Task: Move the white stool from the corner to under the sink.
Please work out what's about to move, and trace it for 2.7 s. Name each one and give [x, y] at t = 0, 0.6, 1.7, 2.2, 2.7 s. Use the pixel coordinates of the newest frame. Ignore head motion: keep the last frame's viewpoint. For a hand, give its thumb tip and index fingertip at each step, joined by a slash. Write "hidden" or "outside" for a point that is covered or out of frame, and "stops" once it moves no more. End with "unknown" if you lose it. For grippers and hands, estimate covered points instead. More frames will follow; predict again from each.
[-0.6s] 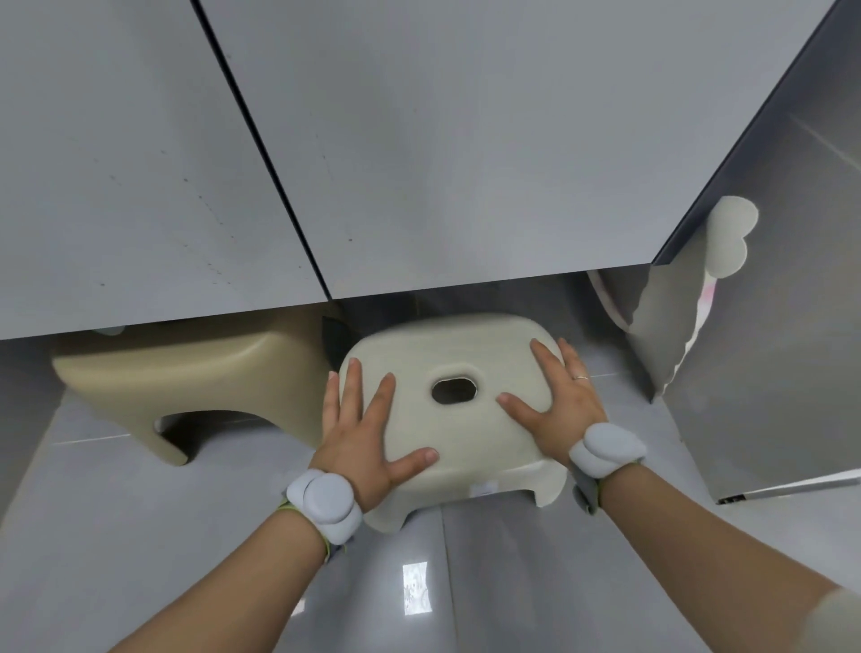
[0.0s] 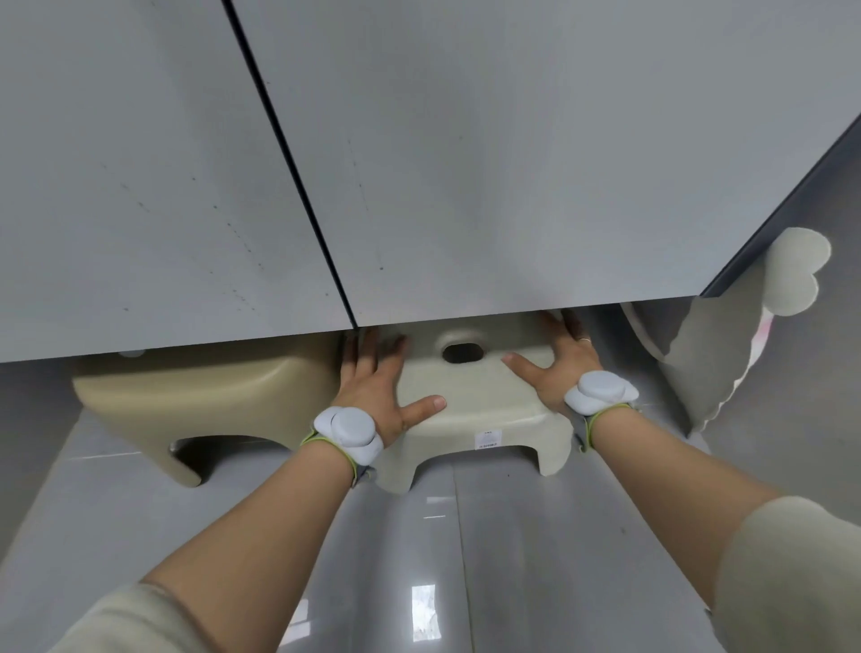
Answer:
tan plastic stool: [213, 393] [213, 393] [211, 405] [198, 412] [203, 410]
left hand: [440, 396]/[405, 332] [436, 381]/[397, 322] [201, 412]/[235, 405] [217, 436]/[141, 448] [306, 447]/[262, 384]
right hand: [506, 352]/[537, 305] [506, 340]/[531, 308] [331, 427]/[272, 364] [323, 438]/[289, 369] [404, 420]/[403, 361]

